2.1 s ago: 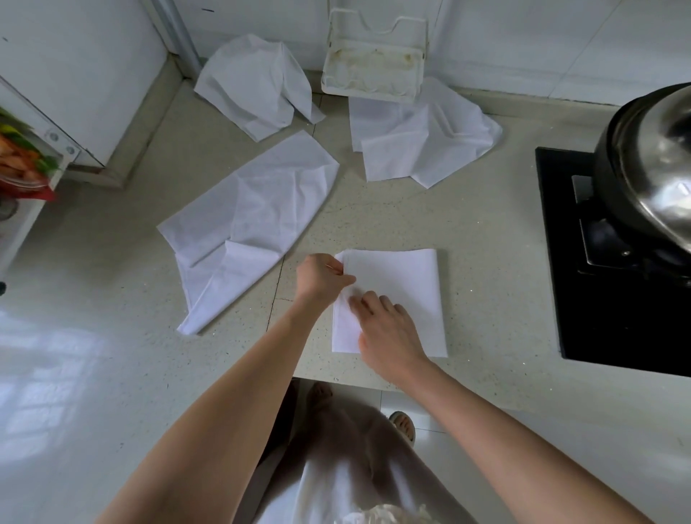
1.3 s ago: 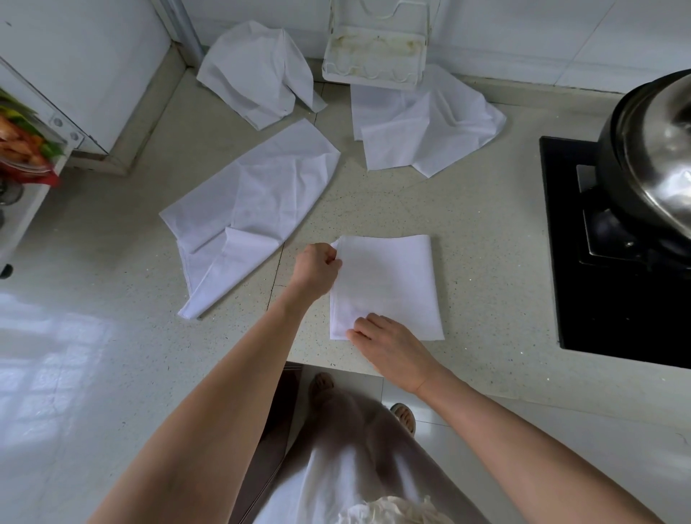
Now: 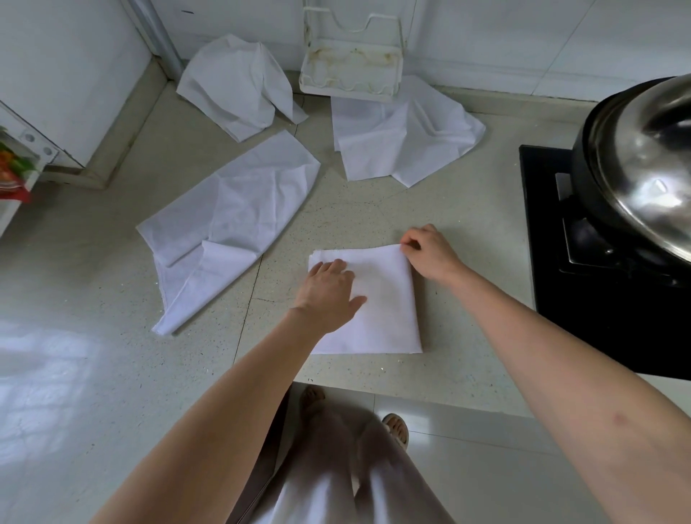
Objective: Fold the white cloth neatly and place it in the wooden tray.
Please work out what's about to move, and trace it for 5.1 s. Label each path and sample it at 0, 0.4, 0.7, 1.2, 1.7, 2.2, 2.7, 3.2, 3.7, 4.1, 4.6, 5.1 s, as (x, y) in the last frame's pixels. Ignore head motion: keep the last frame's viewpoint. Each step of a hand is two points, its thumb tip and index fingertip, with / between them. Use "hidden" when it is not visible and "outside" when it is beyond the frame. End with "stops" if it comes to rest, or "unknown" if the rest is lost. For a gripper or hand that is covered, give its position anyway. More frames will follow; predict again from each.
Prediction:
white cloth: (363, 299) (362, 301) (362, 299) (360, 303) (363, 303) (384, 299) (384, 284) (380, 274) (379, 271) (377, 271) stops
left hand: (365, 290)/(352, 268) (358, 285)/(349, 271) (359, 298)/(343, 271) (358, 302)/(343, 272) (382, 324)/(347, 267) (378, 303)/(371, 272) (349, 302)/(350, 305) (336, 251)/(326, 261) (335, 249)/(326, 262) (337, 250)/(326, 263) (367, 276)/(362, 245) (350, 267)/(332, 241)
right hand: (406, 247)/(402, 250) (395, 264)/(397, 248) (378, 306)/(382, 272) (406, 363)/(399, 320) (418, 283)/(389, 279) (418, 359)/(413, 339) (421, 308)/(425, 321) (429, 249)/(428, 257) (426, 245)/(425, 247) (379, 265)/(381, 236) (382, 271)/(386, 240) (409, 262)/(411, 249)

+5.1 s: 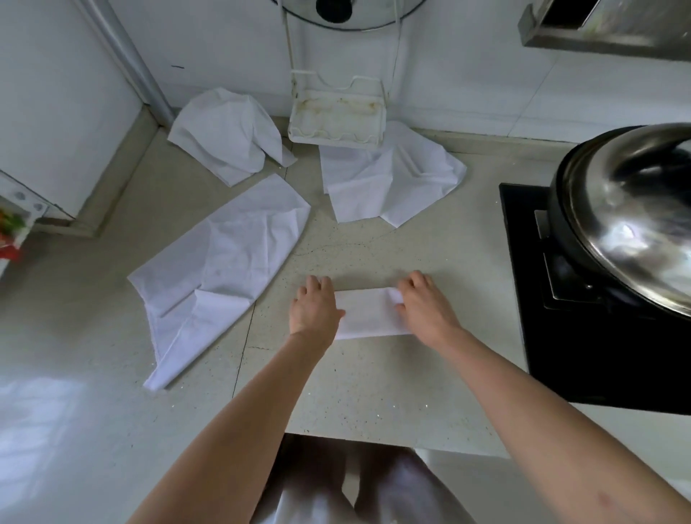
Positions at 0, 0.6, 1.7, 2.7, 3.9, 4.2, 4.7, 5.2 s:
white cloth: (367, 313) (305, 353) hidden hidden hidden hidden hidden hidden
white cloth: (217, 271) (217, 271) (217, 271) (217, 271) (217, 271) (217, 271) (229, 262) (236, 260)
left hand: (342, 308)/(324, 282) (257, 359)/(257, 358) unknown
right hand: (400, 299)/(402, 285) (333, 334)/(349, 325) unknown

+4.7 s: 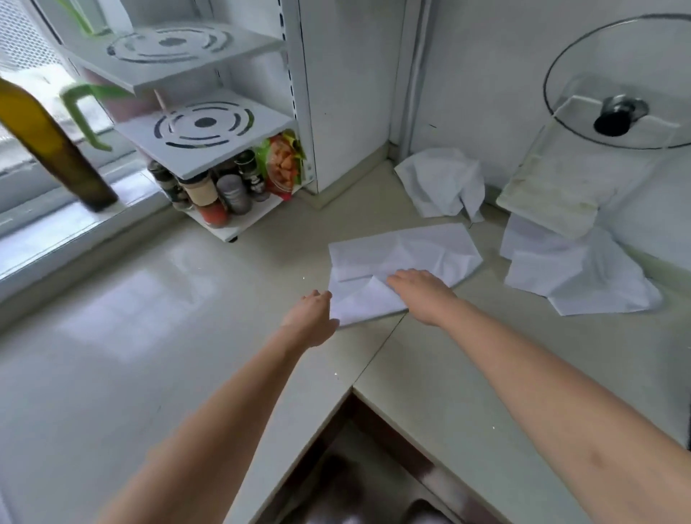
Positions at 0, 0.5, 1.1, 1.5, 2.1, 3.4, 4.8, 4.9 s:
white cloth: (399, 270) (395, 267) (405, 274) (433, 206) (410, 280) (406, 338) (410, 333) (410, 332)
left hand: (336, 317)/(327, 296) (334, 316)/(324, 302) (363, 281)/(354, 274) (362, 141)/(368, 132) (345, 303)/(332, 310) (345, 281)/(339, 288) (338, 285)/(338, 287) (337, 285)/(338, 287)
right hand: (414, 292)/(390, 276) (385, 274)/(374, 280) (467, 302)/(463, 295) (518, 207)/(504, 180) (462, 328)/(466, 328) (439, 296)/(433, 290) (404, 305)/(412, 287) (402, 311)/(409, 288)

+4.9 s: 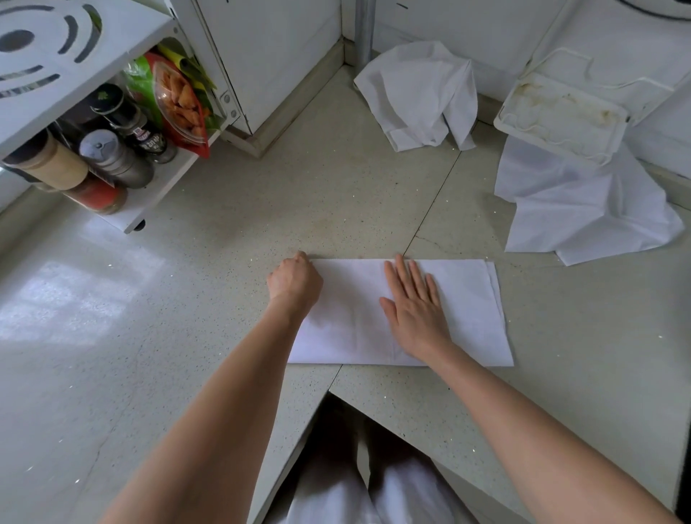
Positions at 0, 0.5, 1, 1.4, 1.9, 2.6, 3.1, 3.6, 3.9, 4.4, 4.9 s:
white cloth: (396, 312) (389, 312) (387, 314) (389, 317) (394, 314) (435, 342) (467, 357) (451, 335) (444, 336) stops
left hand: (300, 266)/(301, 265) (346, 317)/(334, 285) (349, 319)/(337, 283) (360, 322)/(348, 283) (311, 270)/(304, 259) (362, 373)/(392, 313) (433, 395)/(432, 360) (400, 325)/(394, 338) (395, 328)/(388, 338) (398, 322)/(389, 330) (395, 322)/(391, 327)
right hand: (384, 294)/(391, 260) (378, 303)/(385, 268) (408, 333)/(420, 300) (432, 342)/(470, 314) (333, 360)/(329, 356) (443, 395)/(437, 406) (517, 371)/(500, 360) (502, 342)/(517, 359) (500, 340)/(503, 346) (502, 338)/(505, 340) (507, 339)/(506, 340)

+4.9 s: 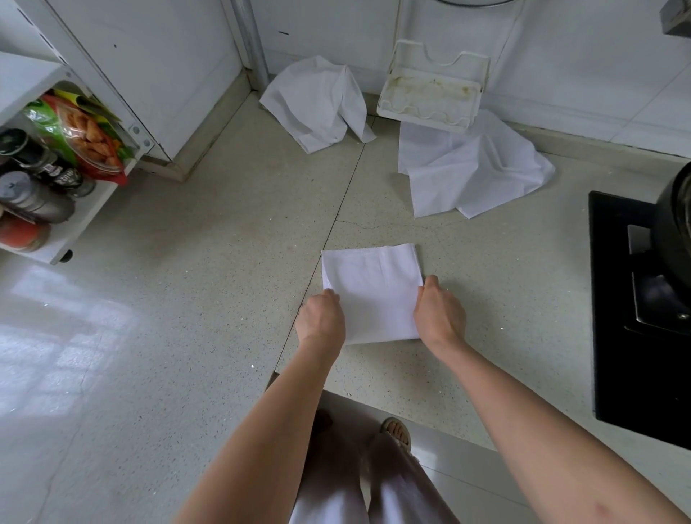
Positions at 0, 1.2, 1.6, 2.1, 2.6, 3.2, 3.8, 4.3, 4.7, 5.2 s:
white cloth: (374, 295) (377, 296) (374, 295) (378, 287) (381, 283) (380, 282) (378, 281) (376, 286) (380, 287) (240, 405)
left hand: (326, 294)/(327, 302) (360, 331)/(347, 293) (369, 343)/(355, 292) (334, 285)/(328, 305) (327, 267)/(327, 275) (326, 272)/(329, 266) (351, 256)/(352, 236) (344, 277)/(339, 247) (333, 277)/(331, 282) (190, 462)/(167, 458)
right hand: (427, 287)/(429, 290) (400, 287)/(412, 255) (426, 323)/(389, 299) (414, 281)/(425, 297) (426, 273)/(430, 283) (421, 284)/(406, 258) (389, 285)/(398, 255) (416, 284)/(419, 254) (418, 270)/(417, 269) (261, 361)/(275, 357)

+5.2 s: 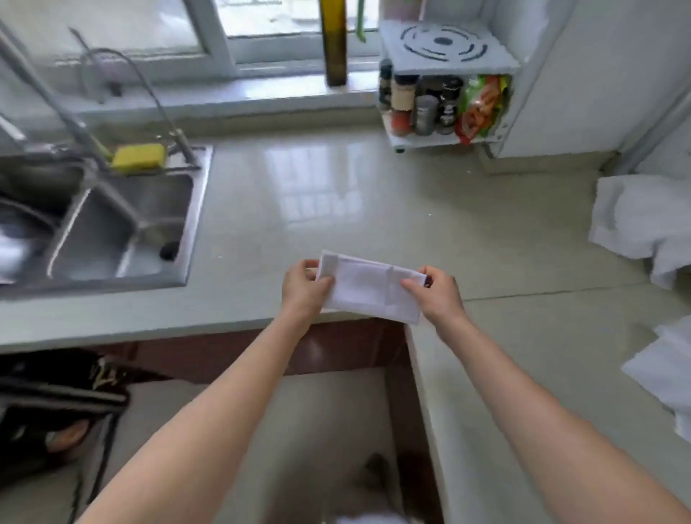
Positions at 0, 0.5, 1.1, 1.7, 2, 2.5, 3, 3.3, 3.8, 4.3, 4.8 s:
white cloth: (370, 287) outside hidden hidden outside outside outside hidden hidden hidden hidden
white cloth: (666, 373) (666, 373) (666, 373) (666, 373) (666, 373) (666, 373) (666, 373) (666, 373) (666, 373) (666, 373) outside
left hand: (330, 277)/(323, 266) outside unknown
right hand: (404, 283)/(414, 289) outside outside outside outside outside outside (128, 482)/(151, 464) (495, 504)/(507, 494) (624, 380)/(654, 381) (653, 345)/(648, 345)

